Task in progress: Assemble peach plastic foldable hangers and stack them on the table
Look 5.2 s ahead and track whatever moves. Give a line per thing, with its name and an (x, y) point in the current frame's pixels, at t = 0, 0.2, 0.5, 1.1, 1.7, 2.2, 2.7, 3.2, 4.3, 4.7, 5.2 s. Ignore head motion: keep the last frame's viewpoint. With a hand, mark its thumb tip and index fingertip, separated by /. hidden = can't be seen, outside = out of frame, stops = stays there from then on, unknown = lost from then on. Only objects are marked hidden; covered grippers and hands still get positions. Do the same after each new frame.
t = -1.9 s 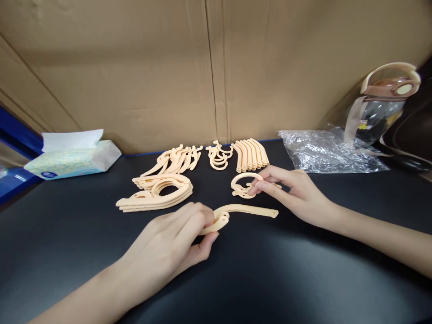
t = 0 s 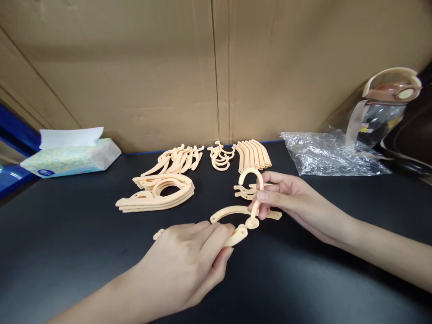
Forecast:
peach plastic hanger hook: (261, 183) (258, 189) (258, 187) (260, 191) (258, 193) (259, 194) (260, 192) (261, 188) (260, 191) (253, 200) (256, 193)
peach curved hanger arm: (229, 240) (231, 240) (234, 241) (234, 242) (234, 242) (235, 244) (235, 242) (235, 239) (236, 244) (237, 246) (226, 243)
left hand: (224, 244)/(231, 246) (229, 245)/(236, 242) (234, 246)/(242, 237) (232, 248)/(238, 243) (233, 248)/(240, 243) (237, 251)/(240, 247) (236, 249)/(239, 245) (237, 245)/(238, 246) (235, 251)/(243, 244) (234, 251)/(240, 250) (232, 246)/(221, 258)
right hand: (251, 197)/(257, 197) (251, 200)/(248, 195) (251, 200)/(252, 197) (250, 203)/(254, 202) (249, 204)/(249, 201) (249, 202)/(258, 203) (250, 201)/(259, 201) (251, 198)/(259, 197) (250, 201)/(257, 199) (244, 215)/(258, 212) (252, 195)/(248, 196)

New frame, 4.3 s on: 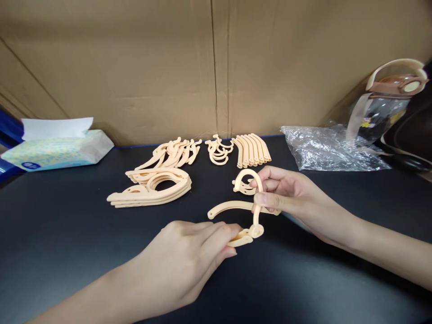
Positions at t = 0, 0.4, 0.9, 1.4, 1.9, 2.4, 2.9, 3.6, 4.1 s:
peach plastic hanger hook: (260, 186) (253, 196) (256, 188) (255, 194) (250, 196) (251, 200) (253, 199) (259, 204) (254, 194)
peach curved hanger arm: (234, 242) (234, 244) (223, 240) (223, 240) (230, 243) (233, 249) (233, 245) (227, 235) (217, 234)
left hand: (232, 249)/(242, 241) (232, 250)/(237, 248) (229, 244)/(218, 257) (236, 248)/(238, 232) (235, 251)/(240, 243) (235, 254)/(240, 246) (232, 250)/(238, 244) (231, 238)/(234, 232) (218, 234)/(233, 230)
right hand: (250, 197)/(257, 194) (243, 211)/(258, 208) (252, 190)/(247, 191) (248, 214)/(251, 207) (246, 214)/(250, 208) (244, 226)/(241, 222) (242, 230)/(248, 225) (244, 217)/(249, 224) (247, 213)/(241, 200)

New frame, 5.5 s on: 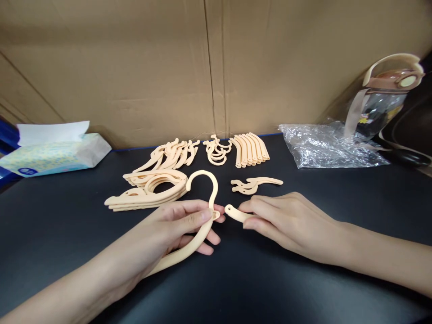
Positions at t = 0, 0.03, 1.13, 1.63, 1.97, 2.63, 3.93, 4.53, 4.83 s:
peach plastic hanger hook: (215, 184) (214, 184) (230, 195) (233, 195) (234, 193) (236, 194) (246, 198) (238, 197) (239, 199)
peach curved hanger arm: (182, 254) (182, 254) (190, 263) (197, 260) (198, 258) (201, 257) (215, 242) (212, 242) (211, 245)
peach curved hanger arm: (244, 218) (245, 220) (239, 235) (240, 241) (241, 240) (242, 244) (255, 236) (252, 225) (251, 223)
left hand: (221, 209)/(226, 216) (221, 210)/(227, 215) (234, 229)/(233, 238) (238, 234)/(233, 246) (230, 224)/(238, 234) (232, 225)/(235, 250) (229, 243)/(229, 252) (227, 238)/(209, 260) (227, 244)/(207, 268)
right hand: (248, 218)/(244, 220) (246, 222)/(244, 222) (238, 239)/(258, 241) (238, 245)/(256, 246) (239, 245)/(252, 243) (241, 248)/(250, 248) (240, 241)/(254, 237) (242, 235)/(253, 220) (243, 228)/(250, 217)

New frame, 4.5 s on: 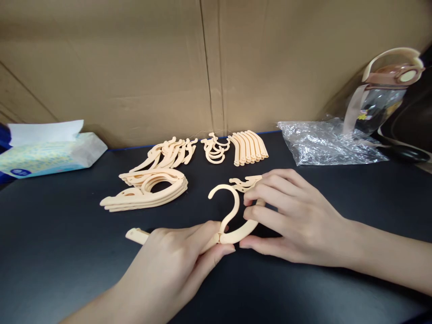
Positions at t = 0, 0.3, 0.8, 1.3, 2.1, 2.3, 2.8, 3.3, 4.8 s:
peach plastic hanger hook: (236, 196) (237, 198) (236, 197) (239, 200) (240, 201) (238, 198) (234, 192) (234, 206) (243, 217)
peach curved hanger arm: (209, 243) (208, 246) (207, 246) (206, 249) (209, 258) (208, 257) (223, 255) (237, 246) (249, 236)
peach curved hanger arm: (250, 225) (249, 223) (248, 223) (248, 225) (247, 225) (246, 215) (247, 197) (242, 199) (249, 205)
left hand: (225, 238)/(206, 261) (224, 245)/(204, 270) (223, 244)/(198, 272) (221, 246)/(200, 271) (220, 256)/(205, 281) (222, 253)/(208, 277) (236, 259)/(230, 249) (224, 244)/(231, 241) (221, 238)/(240, 238)
right hand: (240, 235)/(252, 220) (241, 228)/(248, 217) (245, 221)/(247, 214) (244, 223)/(246, 218) (246, 223)/(245, 223) (248, 228)/(236, 224) (247, 214)/(253, 220) (260, 214)/(256, 221) (272, 167)/(273, 176)

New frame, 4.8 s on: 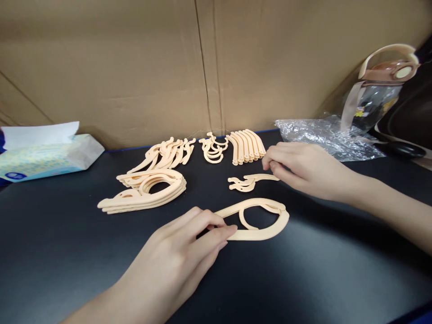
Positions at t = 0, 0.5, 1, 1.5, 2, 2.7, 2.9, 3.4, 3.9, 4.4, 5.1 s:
peach plastic hanger hook: (242, 216) (244, 216) (244, 216) (243, 214) hidden hidden hidden hidden hidden (233, 200) (223, 238)
peach curved hanger arm: (248, 235) (252, 235) (251, 236) (240, 236) (244, 236) (244, 225) (244, 227) (247, 226) (244, 229) (236, 261) (224, 297)
peach curved hanger arm: (247, 203) (250, 203) (250, 203) (247, 204) (233, 210) (246, 197) (247, 188) (245, 179) (244, 185) (230, 186) (221, 216)
peach notched hanger end piece: (254, 177) (255, 177) (244, 180) (233, 246) (190, 240) (184, 221) (191, 221) (201, 248) (200, 254) (174, 247) (186, 245)
left hand: (220, 237)/(239, 237) (217, 241)/(242, 238) (213, 235)/(237, 212) (216, 240)/(235, 209) (205, 228)/(220, 216) (184, 228)/(197, 204) (183, 224)/(202, 221) (222, 241)/(209, 250) (214, 239)/(226, 229) (206, 224)/(208, 207) (218, 228)/(225, 216)
right hand: (270, 165)/(271, 174) (260, 176)/(261, 177) (255, 185)/(255, 192) (237, 256)/(250, 267) (240, 243)/(240, 237) (249, 224)/(248, 233) (248, 224)/(246, 229) (248, 224)/(249, 228) (245, 228)/(245, 231) (245, 258)/(242, 255) (238, 287)/(231, 281)

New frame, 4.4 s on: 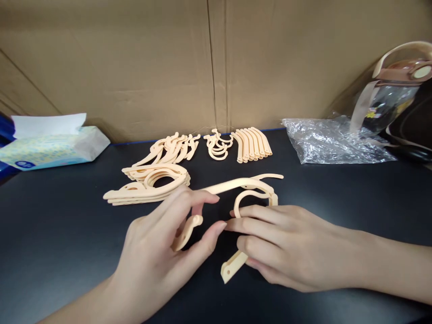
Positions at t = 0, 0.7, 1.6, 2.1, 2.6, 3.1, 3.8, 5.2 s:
peach plastic hanger hook: (240, 197) (229, 234) (238, 200) (246, 182) (245, 186) (244, 186) (244, 189) (244, 196)
peach curved hanger arm: (241, 257) (229, 293) (238, 249) (248, 218) (248, 218) (250, 224) (250, 227) (255, 232)
peach curved hanger arm: (236, 183) (227, 213) (239, 187) (252, 171) (252, 175) (250, 175) (249, 177) (251, 186)
peach notched hanger end piece: (180, 240) (191, 239) (191, 239) (195, 213) (201, 225) (203, 241) (210, 242) (219, 244)
left hand: (212, 219)/(214, 203) (223, 224)/(230, 213) (218, 217)/(218, 197) (210, 207)/(211, 206) (221, 220)/(210, 226) (231, 240)/(200, 247) (235, 243)/(202, 254) (233, 248)/(207, 251)
right hand: (250, 255)/(246, 252) (243, 284)/(234, 277) (250, 244)/(252, 251) (252, 218)/(254, 227) (244, 221)/(253, 227) (246, 229)/(250, 229) (246, 235)/(254, 236) (249, 238)/(257, 245)

